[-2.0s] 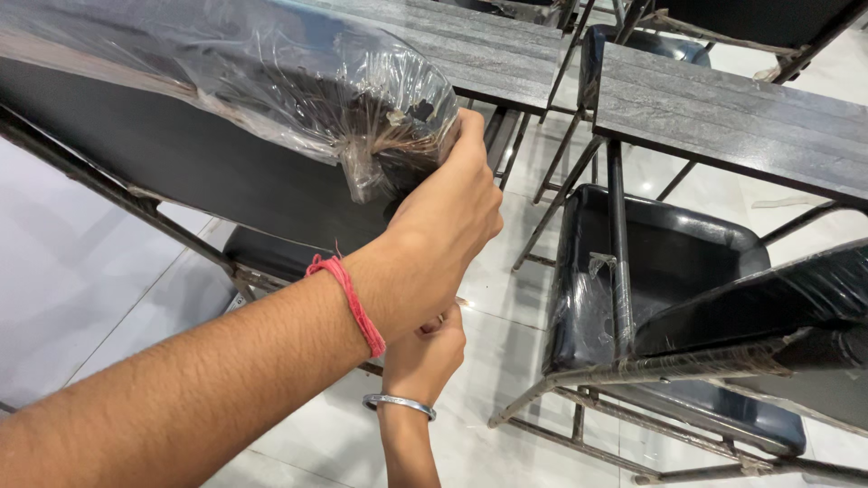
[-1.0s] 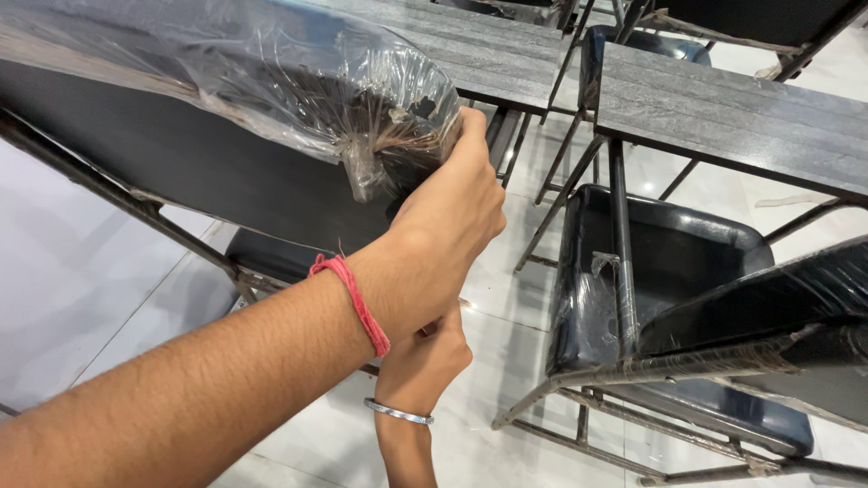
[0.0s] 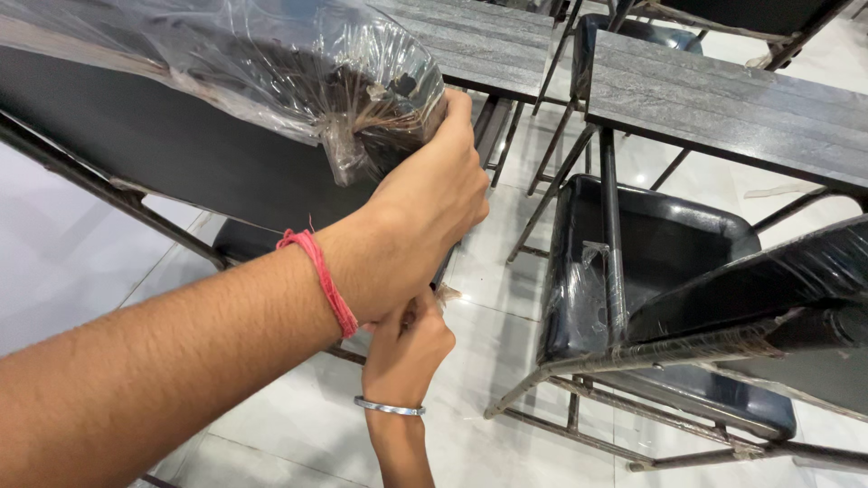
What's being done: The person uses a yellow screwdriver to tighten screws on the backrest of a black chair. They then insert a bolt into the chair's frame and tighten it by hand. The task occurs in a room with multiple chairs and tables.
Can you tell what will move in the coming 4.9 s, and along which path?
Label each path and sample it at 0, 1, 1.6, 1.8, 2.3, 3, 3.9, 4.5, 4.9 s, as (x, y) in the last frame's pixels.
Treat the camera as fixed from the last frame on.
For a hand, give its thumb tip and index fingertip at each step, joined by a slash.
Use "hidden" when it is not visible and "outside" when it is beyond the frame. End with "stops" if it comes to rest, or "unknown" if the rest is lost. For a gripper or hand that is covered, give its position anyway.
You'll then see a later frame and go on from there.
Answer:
black plastic-wrapped chair backrest: (203, 108) (195, 147) (215, 150) (234, 170) (245, 178) (242, 186) (138, 104) (141, 106) (138, 114)
small silver screw: hidden (383, 278) (393, 279) (400, 282) (393, 280) (398, 282) (409, 276) (411, 281) (411, 283)
left hand: (399, 264)/(414, 191) (476, 187)/(420, 160) (433, 191)/(413, 170) (424, 195)/(412, 167) (423, 199)/(416, 166) (423, 198)/(417, 168) (430, 212)/(417, 182) stops
right hand: (395, 282)/(389, 285) (371, 283)/(390, 288) (381, 277)/(390, 291) (389, 282)/(390, 293) (380, 284)/(384, 295) (390, 280)/(370, 295) (409, 274)/(397, 274) (400, 287)/(388, 289) (415, 287)/(388, 292)

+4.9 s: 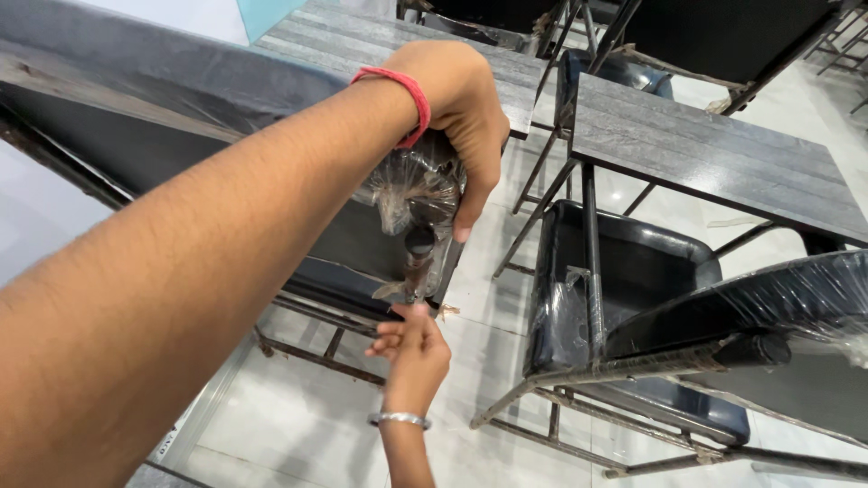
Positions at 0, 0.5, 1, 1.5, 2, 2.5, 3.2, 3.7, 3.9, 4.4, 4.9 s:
yellow screwdriver: outside outside outside outside outside outside outside (369, 443) (429, 415) (433, 391) (396, 407)
black plastic-wrapped chair backrest: (190, 149) (192, 140) (191, 109) (194, 119) (181, 135) (220, 175) (280, 183) (151, 183) (202, 161) (250, 171) (221, 175)
small silver screw: (415, 301) (412, 301) (403, 306) (402, 310) (404, 308) hidden hidden hidden hidden (432, 314) (432, 314)
left hand: (447, 242)/(430, 213) (421, 238)/(415, 207) (414, 243)/(416, 220) (410, 253)/(404, 223) (413, 239)/(404, 207) (499, 241)/(517, 209) (497, 235)/(502, 195) (485, 187)/(476, 143) (471, 178)/(455, 137) (470, 177)/(447, 131) (474, 181)/(444, 122)
right hand: (419, 305)/(393, 309) (399, 302)/(400, 315) (382, 313)/(382, 328) (399, 311)/(371, 334) (388, 318)/(384, 332) (76, 393)/(97, 369) outside (372, 467)/(376, 463) (424, 436)/(430, 426) (427, 405)/(429, 403) (388, 429)/(390, 427)

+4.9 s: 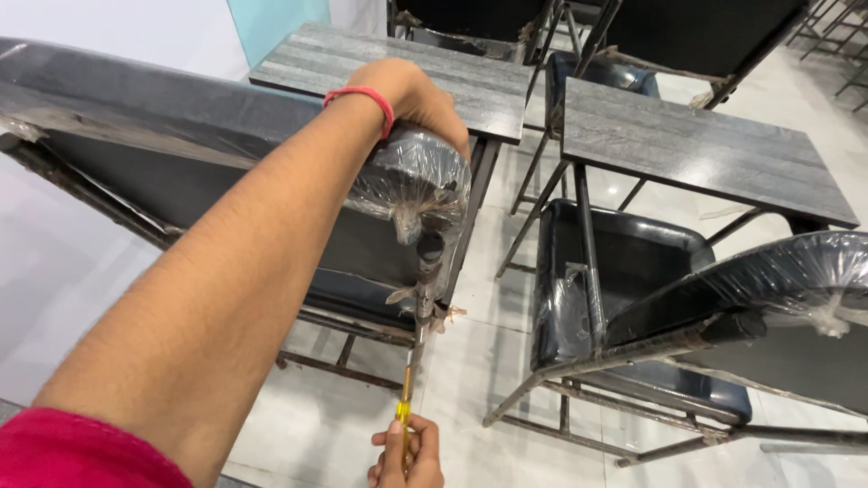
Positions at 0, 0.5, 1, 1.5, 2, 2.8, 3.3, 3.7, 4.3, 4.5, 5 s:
yellow screwdriver: (404, 404) (407, 407) (448, 369) (438, 364) stops
black plastic-wrapped chair backrest: (231, 183) (249, 182) (309, 190) (300, 196) (290, 199) (291, 209) (259, 186) (254, 184) (250, 191) (251, 187) (270, 183)
left hand: (467, 178)/(437, 125) (417, 198)/(442, 140) (420, 201)/(443, 178) (408, 196)/(432, 164) (397, 199)/(418, 174) (402, 195)/(419, 171) (403, 198)/(432, 172) (403, 199)/(431, 173) (402, 205)/(432, 165) (401, 200)/(431, 167) (392, 188)/(430, 133)
right hand: (397, 423)/(399, 422) (398, 423)/(402, 424) (437, 383)/(445, 380) (429, 383)/(448, 360) (429, 378)/(450, 354) (425, 372)/(443, 357) (429, 369)/(438, 369) (417, 363)/(447, 366) (426, 360)/(430, 376) (418, 360)/(432, 373) (425, 361)/(436, 368)

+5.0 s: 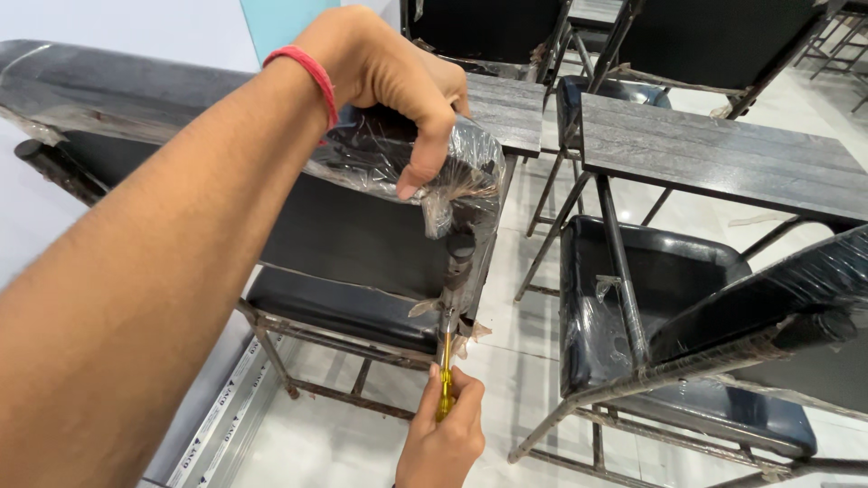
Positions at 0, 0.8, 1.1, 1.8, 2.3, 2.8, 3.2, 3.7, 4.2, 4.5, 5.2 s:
yellow screwdriver: (446, 369) (447, 370) (444, 360) (448, 370) (448, 369) (451, 374) (448, 375) (441, 373) (445, 376) (445, 356) (465, 398)
black plastic-wrapped chair backrest: (278, 183) (278, 191) (285, 193) (294, 194) (294, 192) (303, 197) (306, 201) (302, 198) (299, 195) (297, 193) (293, 185)
left hand: (400, 182)/(438, 134) (397, 188)/(434, 143) (399, 189)/(416, 171) (402, 184)/(422, 181) (398, 187)/(417, 172) (412, 192)/(427, 182) (418, 190)/(435, 183) (409, 187)/(427, 178) (410, 188)/(423, 180) (402, 187)/(419, 173) (400, 192)/(425, 179)
right hand: (438, 372)/(450, 379) (438, 366)/(451, 377) (439, 364)/(437, 375) (434, 365)/(437, 367) (448, 368)/(446, 366) (446, 377)/(455, 359) (438, 371)/(451, 373) (453, 365)/(437, 373) (437, 367)/(444, 378) (439, 367)/(432, 382) (445, 370)/(452, 382)

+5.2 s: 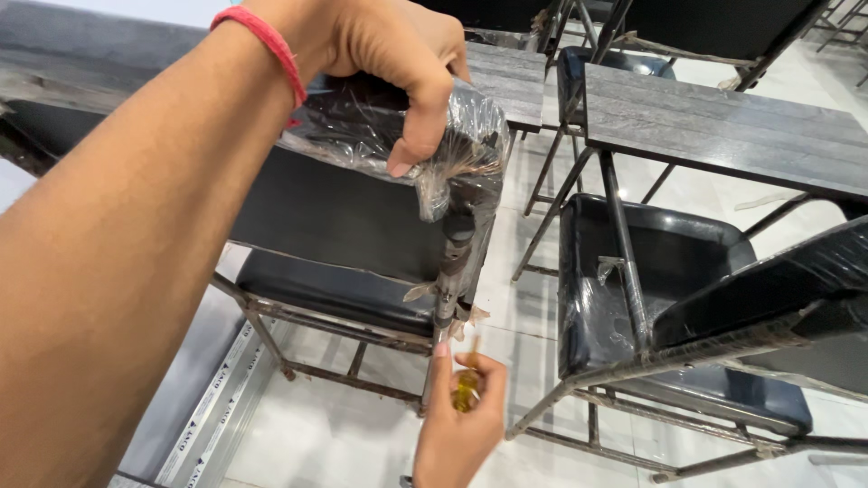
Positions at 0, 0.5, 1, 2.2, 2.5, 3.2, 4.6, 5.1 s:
yellow screwdriver: (467, 382) (481, 285) (478, 286) (462, 300) (459, 308) (477, 293) (479, 286) (483, 287)
black plastic-wrapped chair backrest: (271, 160) (276, 164) (270, 170) (236, 174) (238, 173) (274, 191) (284, 172) (305, 164)
left hand: (393, 167)/(422, 151) (399, 171)/(420, 152) (402, 195)/(428, 145) (462, 254)/(463, 213) (468, 259)/(474, 218) (478, 220)/(443, 160) (330, 271)/(394, 246) (338, 266)/(406, 250)
right hand: (445, 354)/(454, 365) (479, 263)/(463, 255) (477, 265)/(462, 260) (469, 272)/(457, 264) (466, 274)/(454, 261) (478, 261)/(464, 264) (482, 261)/(469, 250) (487, 263)/(474, 252)

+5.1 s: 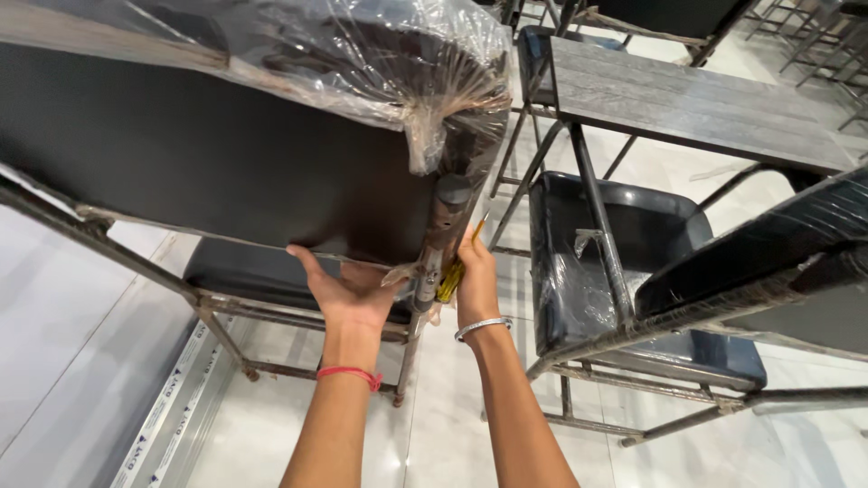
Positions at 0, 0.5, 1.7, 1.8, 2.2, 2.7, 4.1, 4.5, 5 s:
yellow screwdriver: (458, 267) (473, 284) (426, 346) (427, 348) (433, 345) (432, 338) (423, 339) stops
right hand: (463, 240)/(447, 228) (501, 228)/(477, 225) (420, 353)/(433, 339) (422, 351)/(434, 337) (428, 349)/(440, 338) (420, 341)/(442, 326) (412, 336)/(432, 337) (409, 333)/(418, 326) (414, 330)/(430, 329)

